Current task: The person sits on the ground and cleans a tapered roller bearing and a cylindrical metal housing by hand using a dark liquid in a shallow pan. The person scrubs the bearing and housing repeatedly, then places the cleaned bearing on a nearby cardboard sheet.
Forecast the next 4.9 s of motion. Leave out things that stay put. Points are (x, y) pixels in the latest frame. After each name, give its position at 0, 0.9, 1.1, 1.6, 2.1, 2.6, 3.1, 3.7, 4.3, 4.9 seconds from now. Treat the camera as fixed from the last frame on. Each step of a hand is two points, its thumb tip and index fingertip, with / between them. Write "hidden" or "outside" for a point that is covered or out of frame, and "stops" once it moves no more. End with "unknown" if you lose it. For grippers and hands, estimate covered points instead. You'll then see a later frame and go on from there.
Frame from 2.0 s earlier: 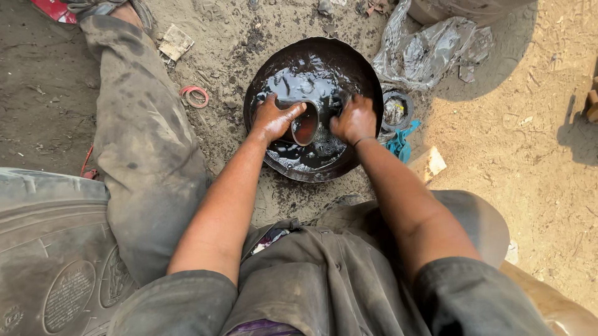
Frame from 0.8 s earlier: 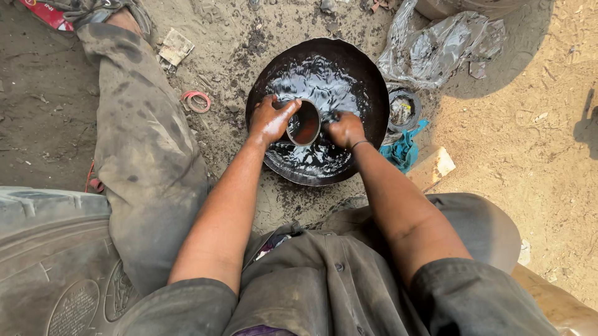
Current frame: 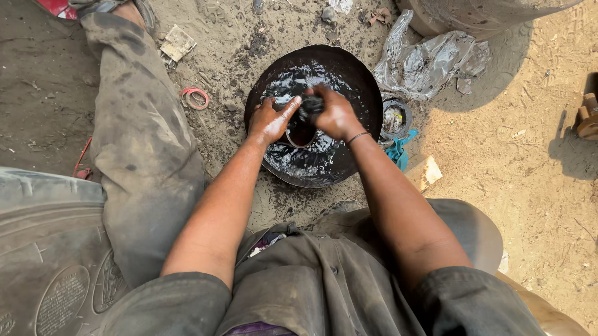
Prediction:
cylindrical metal housing: (296, 127) (296, 123) (297, 123) (285, 119) (307, 106) (299, 125) (330, 128) (309, 128) (303, 125) (321, 176)
dark wet scrubbing rag: (312, 105) (315, 145) (334, 130) (331, 116) (395, 84) (405, 108) (446, 124) (378, 89) (353, 117) (361, 131)
left hand: (298, 103)/(268, 99) (298, 108)/(270, 98) (298, 109)/(270, 99) (280, 110)/(285, 114) (282, 103)/(303, 92) (276, 130)/(289, 106) (314, 133)/(321, 112) (293, 146)/(260, 94) (272, 138)/(284, 134) (283, 172)/(318, 125)
right hand: (316, 119)/(313, 92) (305, 134)/(305, 146) (335, 123)/(343, 116) (335, 111)/(332, 107) (374, 102)/(382, 89) (382, 130)/(412, 80) (424, 132)/(422, 112) (364, 82)/(384, 99) (367, 101)/(361, 107) (372, 131)/(332, 136)

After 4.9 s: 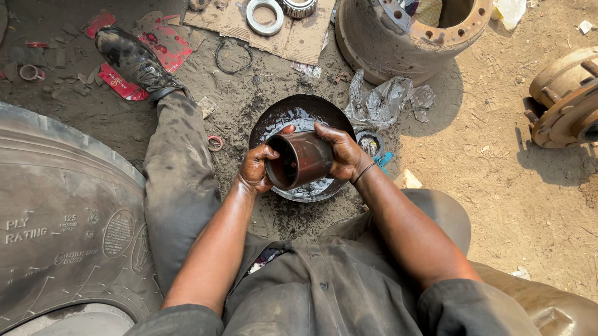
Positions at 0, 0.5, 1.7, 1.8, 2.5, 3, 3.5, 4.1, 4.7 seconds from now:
cylindrical metal housing: (299, 159) (302, 137) (287, 162) (286, 167) (296, 173) (303, 168) (293, 171) (306, 160) (303, 161)
dark wet scrubbing rag: (326, 138) (327, 138) (288, 150) (293, 146) (297, 134) (320, 150) (297, 134) (319, 135) (318, 135)
left hand: (273, 153)/(292, 129) (286, 139)/(290, 147) (268, 133)/(275, 156) (269, 133)/(275, 158) (287, 142)/(291, 165) (293, 144)/(297, 162) (282, 148)/(284, 157) (292, 143)/(292, 149) (279, 132)/(282, 142)
right hand: (318, 119)/(301, 134) (321, 116)/(304, 124) (281, 160)/(287, 139) (285, 153)/(293, 138) (295, 142)/(296, 136) (311, 140)/(300, 146) (293, 141)/(301, 129) (320, 132)/(305, 142) (316, 130)/(302, 139)

